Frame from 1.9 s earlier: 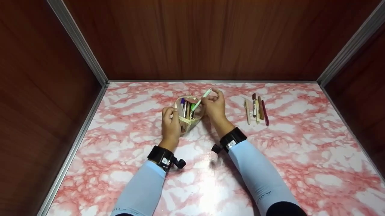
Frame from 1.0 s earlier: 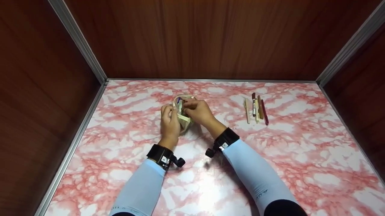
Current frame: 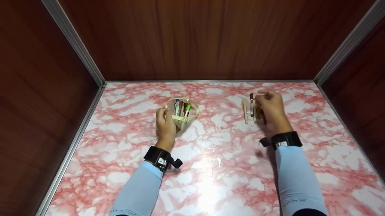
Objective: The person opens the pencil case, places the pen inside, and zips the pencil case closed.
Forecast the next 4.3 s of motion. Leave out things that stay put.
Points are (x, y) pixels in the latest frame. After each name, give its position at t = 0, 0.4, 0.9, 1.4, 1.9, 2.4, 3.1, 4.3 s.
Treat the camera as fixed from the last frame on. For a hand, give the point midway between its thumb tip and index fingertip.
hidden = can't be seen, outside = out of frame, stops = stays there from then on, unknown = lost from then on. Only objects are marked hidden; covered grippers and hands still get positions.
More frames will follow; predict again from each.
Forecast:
dark red pen: (264, 116) (264, 116) (264, 116) (262, 112) (265, 113) (267, 110) (261, 104) (194, 108)
right hand: (259, 93) (272, 97) (269, 104) (266, 104) (266, 105) (269, 103) (268, 91) (203, 99)

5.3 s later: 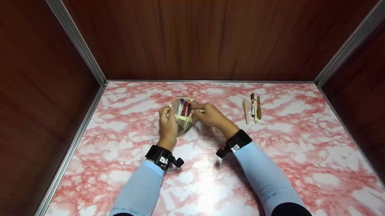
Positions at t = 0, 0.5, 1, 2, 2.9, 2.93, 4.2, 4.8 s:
brown pen: (259, 108) (259, 108) (259, 108) (259, 105) (266, 105) (266, 106) (234, 99) (201, 102)
right hand: (194, 108) (227, 101) (259, 97) (260, 104) (268, 107) (268, 107) (242, 88) (211, 92)

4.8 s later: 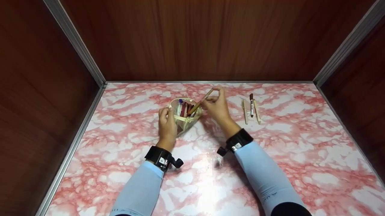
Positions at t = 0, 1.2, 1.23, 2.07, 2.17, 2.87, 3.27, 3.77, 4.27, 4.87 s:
brown pen: (200, 103) (188, 109) (187, 110) stops
right hand: (210, 93) (195, 101) (195, 101) (202, 103) unknown

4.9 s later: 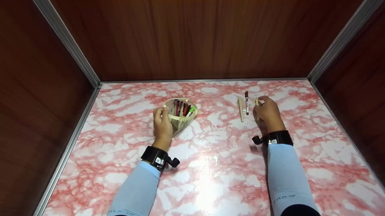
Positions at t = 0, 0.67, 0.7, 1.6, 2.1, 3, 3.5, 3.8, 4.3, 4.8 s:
pale yellow pen: (257, 107) (257, 108) (257, 108) (239, 96) (213, 93) (182, 109) stops
right hand: (260, 100) (263, 97) (264, 96) (249, 85) (221, 84) (187, 104) (197, 104) (219, 96) (249, 94) (253, 100)

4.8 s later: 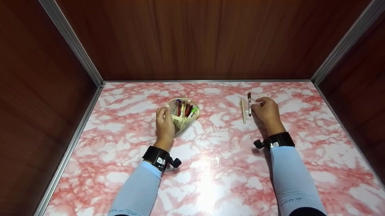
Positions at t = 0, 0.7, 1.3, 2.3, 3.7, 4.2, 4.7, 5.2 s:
white marker with brown cap: (250, 104) (249, 105) (248, 105) (256, 107) (246, 106) (233, 104) (203, 102) (185, 108)
right hand: (256, 101) (254, 103) (251, 102) (259, 104) (254, 92) (240, 91) (213, 92) (193, 101)

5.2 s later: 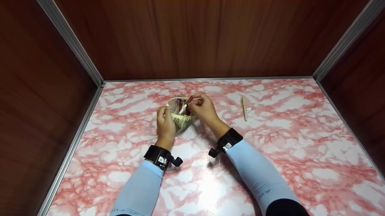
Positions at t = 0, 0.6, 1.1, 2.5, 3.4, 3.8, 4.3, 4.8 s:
beige pen: (244, 108) (244, 108) (244, 108) (244, 108) (247, 109) (247, 106) (239, 106) (220, 97)
left hand: (173, 107) (181, 106) (182, 108) stops
right hand: (194, 100) (184, 104) (187, 105) (257, 99) (250, 100) (249, 100) (243, 93) (226, 88)

